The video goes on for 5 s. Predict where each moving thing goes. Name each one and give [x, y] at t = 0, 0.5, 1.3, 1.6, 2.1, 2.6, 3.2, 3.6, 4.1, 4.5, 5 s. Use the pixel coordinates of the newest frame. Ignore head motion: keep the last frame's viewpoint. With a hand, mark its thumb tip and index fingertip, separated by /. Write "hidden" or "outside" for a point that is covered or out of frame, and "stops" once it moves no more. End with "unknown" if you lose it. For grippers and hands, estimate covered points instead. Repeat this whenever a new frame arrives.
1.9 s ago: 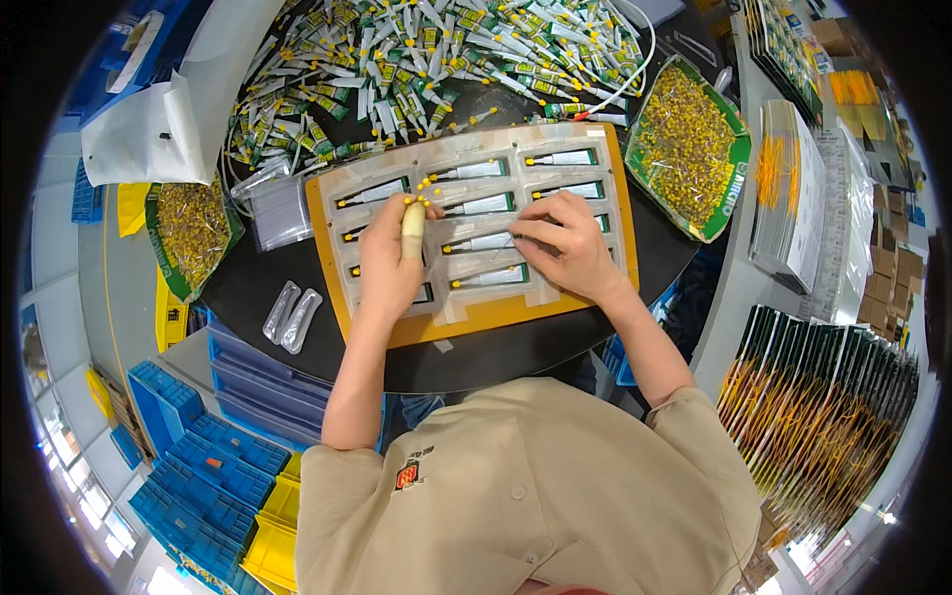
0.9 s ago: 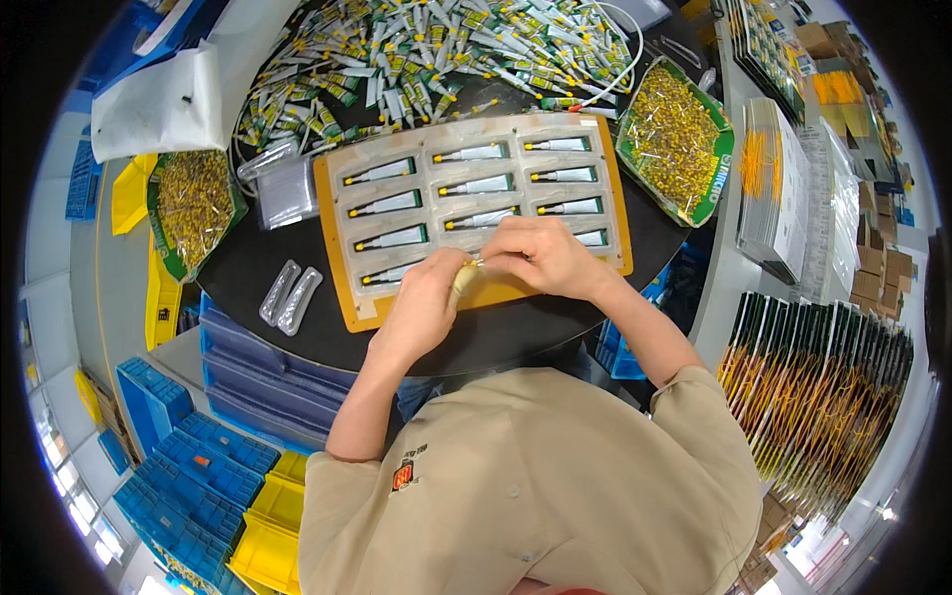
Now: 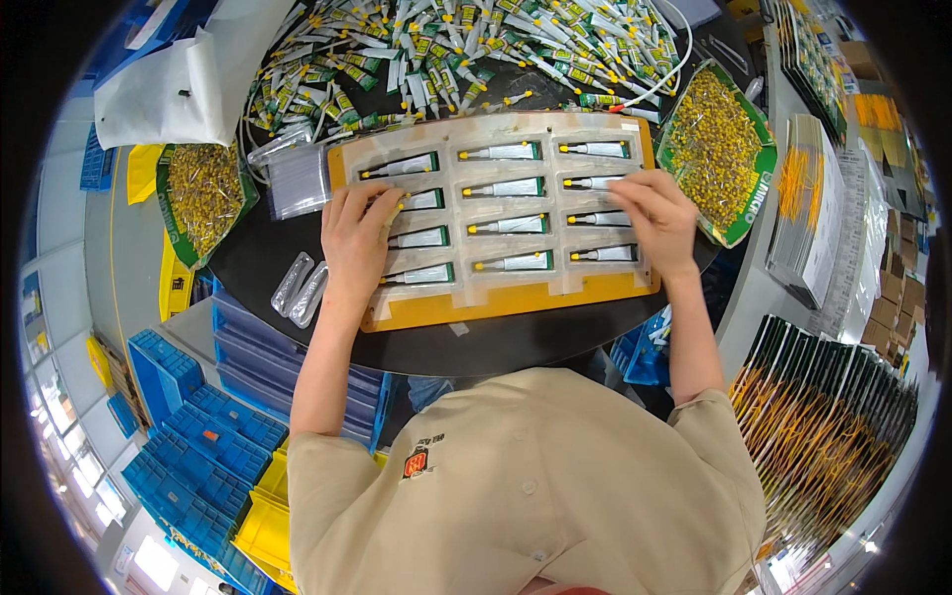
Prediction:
bunch of yellow-headed pins: [399, 202] [229, 205] hidden hidden hidden hidden hidden hidden hidden hidden hidden
left hand: [383, 214]/[397, 191] [241, 215]/[252, 198] [412, 213]/[415, 200] [621, 224]/[627, 215] [464, 294]/[469, 281] [423, 300]/[427, 294] [566, 270]/[565, 223] [502, 283]/[479, 217] [443, 309]/[426, 255] [426, 256]/[425, 231] [426, 261]/[439, 247]
right hand: [611, 199]/[611, 187] [425, 236]/[422, 232] [566, 182]/[564, 170] [664, 222]/[664, 210] [620, 237]/[625, 220] [573, 215]/[569, 195] [643, 234]/[642, 217] [615, 257]/[616, 254] [648, 259]/[651, 245] [628, 227]/[635, 223] [815, 236]/[833, 249]

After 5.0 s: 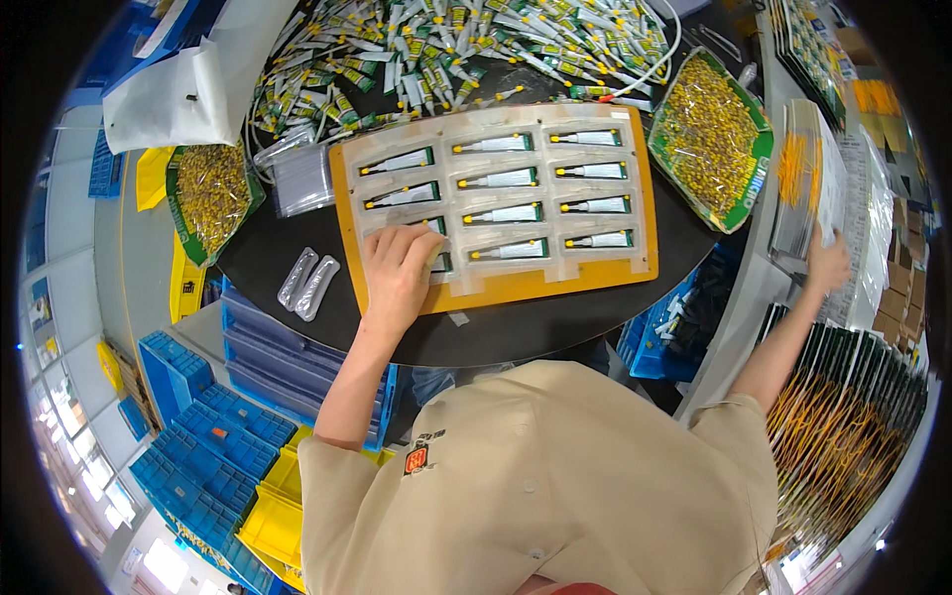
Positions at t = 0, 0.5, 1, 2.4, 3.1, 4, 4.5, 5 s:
round black turntable: [464, 131] [464, 131] [464, 131] [467, 127] [463, 83] [469, 117] stops
printed backing card: [826, 176] [830, 173] [635, 130] outside stops
printed card of glue tubes: hidden hidden hidden [710, 68] [541, 242] [620, 277] [899, 456] hidden
small stack of clear blisters: hidden hidden hidden hidden [380, 271] [300, 235] [262, 217] [252, 232]
left hand: [425, 253]/[437, 239] [413, 272]/[416, 239] [353, 239]/[346, 201] [486, 404]/[501, 393] [303, 308]/[315, 299] [266, 255]/[263, 241] [255, 238]/[246, 209] [282, 232]/[266, 226]
right hand: [818, 223]/[837, 235] [816, 230]/[823, 221] [737, 298]/[732, 276] [666, 287]/[664, 296] [535, 225]/[528, 181] [667, 196]/[664, 171] unknown

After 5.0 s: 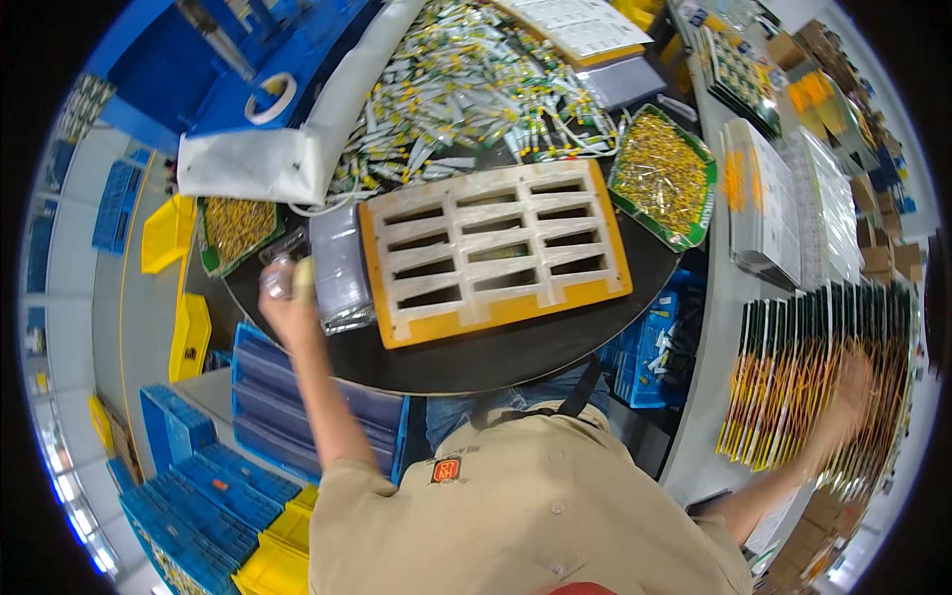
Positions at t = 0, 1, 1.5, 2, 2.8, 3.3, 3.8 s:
small stack of clear blisters: [278, 277] [411, 284] [436, 330] [443, 307] [483, 300] [511, 345] [535, 257]
left hand: [313, 269]/[298, 264] [403, 255]/[402, 268] [426, 311]/[427, 316] [442, 281]/[442, 296] [483, 274]/[480, 287] [512, 315]/[509, 324] [542, 231]/[540, 244]
right hand: [844, 379]/[846, 357] [420, 233]/[410, 216] [435, 276]/[428, 260] [455, 289]/[451, 270] [498, 263]/[496, 250] [514, 281]/[510, 269] [564, 193]/[561, 180]

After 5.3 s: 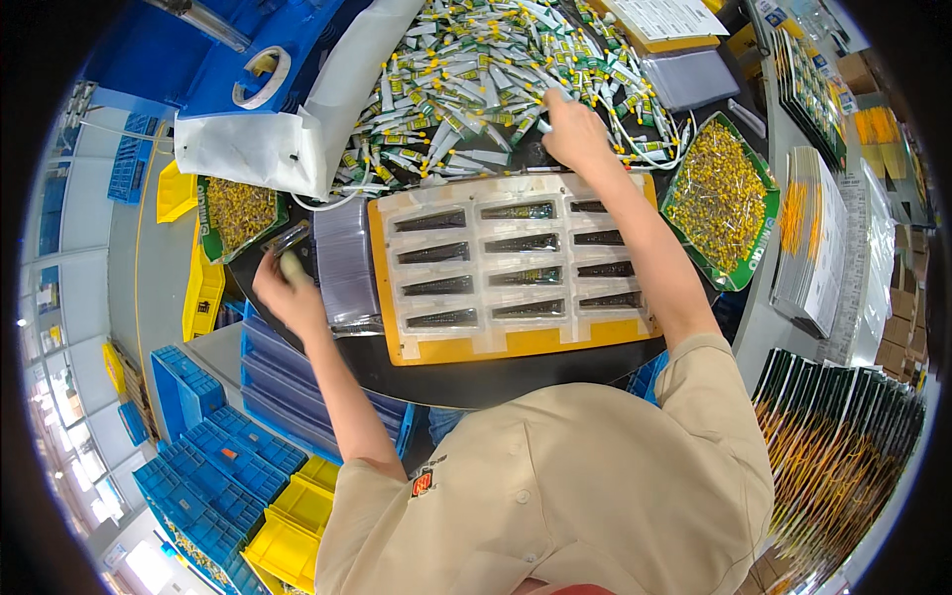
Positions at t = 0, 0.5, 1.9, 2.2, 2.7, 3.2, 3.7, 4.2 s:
small stack of clear blisters: [286, 265] [299, 304] stops
yellow-capped glue tube: hidden hidden hidden [426, 290] [426, 290] [426, 290] [450, 286] [443, 285]
yellow-capped glue tube: hidden hidden hidden hidden [528, 214] [527, 243] stops
yellow-capped glue tube: hidden hidden hidden hidden [441, 192] [537, 309] stops
yellow-capped glue tube: hidden hidden hidden hidden hidden hidden [527, 156] [592, 205]
left hand: [294, 250]/[279, 246] [450, 146]/[436, 130] [445, 332]/[456, 316] [392, 198]/[409, 181] [430, 209]/[434, 192] [499, 318]/[506, 304] [435, 300]/[438, 282] [459, 158]/[460, 140]
right hand: [555, 125]/[551, 103] [534, 169]/[525, 162] [460, 244]/[456, 230] [465, 170]/[459, 159] [540, 211]/[539, 201] [529, 130]/[533, 120] [528, 187]/[531, 174] [607, 205]/[608, 187]

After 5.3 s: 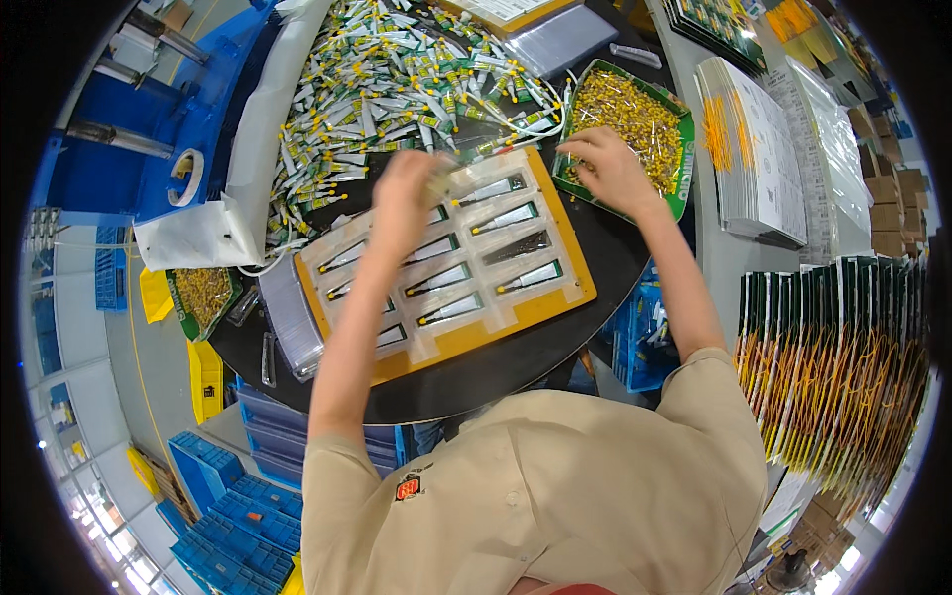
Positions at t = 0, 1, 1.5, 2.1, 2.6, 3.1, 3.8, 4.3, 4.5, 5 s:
bunch of yellow-headed pins: hidden hidden [629, 138] [447, 238] [359, 229] [387, 227] [420, 294] hidden hidden hidden
left hand: [439, 185]/[444, 165] [614, 152]/[601, 115] [628, 139]/[626, 126] [449, 240]/[446, 236] [352, 248]/[350, 239] [380, 252]/[380, 238] [406, 309]/[411, 307] [395, 344]/[392, 331] [391, 343]/[387, 333] [372, 313]/[370, 299]
right hand: [578, 170]/[560, 156] [626, 151]/[619, 143] [643, 141]/[634, 134] [458, 234]/[454, 224] [443, 218]/[440, 210] [517, 182]/[513, 173] [440, 286]/[432, 278] [384, 277]/[379, 270] [419, 294]/[413, 286] [460, 246]/[451, 233]

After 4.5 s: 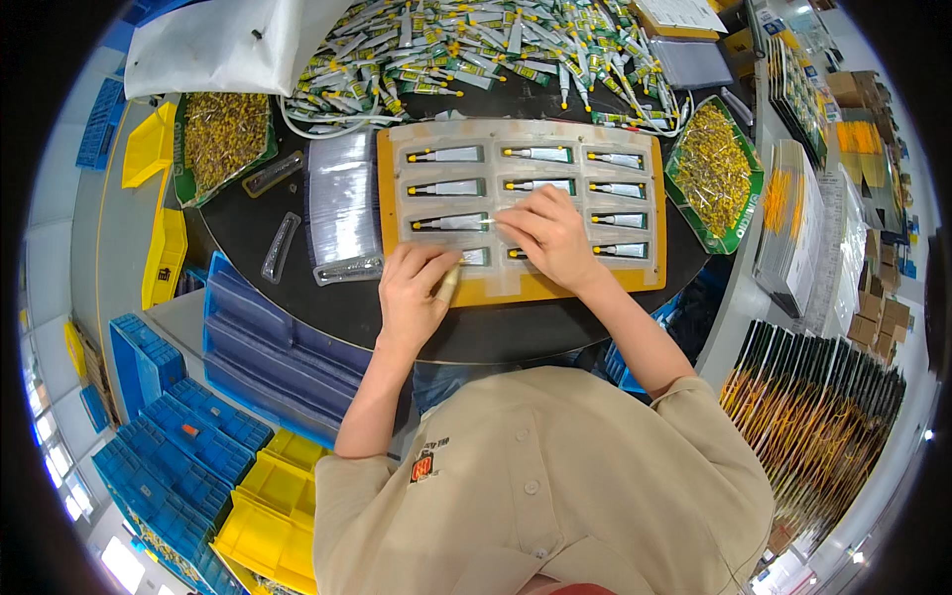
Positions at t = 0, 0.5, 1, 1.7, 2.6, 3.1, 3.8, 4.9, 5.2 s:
left hand: [452, 268]/[456, 255] [442, 228]/[449, 211] [436, 195]/[447, 176] [527, 230]/[542, 216] [511, 213]/[527, 176] [443, 267]/[449, 227] [478, 275]/[462, 212] [538, 260]/[534, 196] [540, 239]/[535, 179]
right hand: [509, 226]/[507, 215] [562, 195]/[562, 180] [572, 261]/[571, 251] [565, 215]/[564, 212] [651, 197]/[655, 194] [661, 208]/[662, 208] [620, 287]/[625, 253] [619, 238]/[624, 235] [661, 213]/[668, 211]

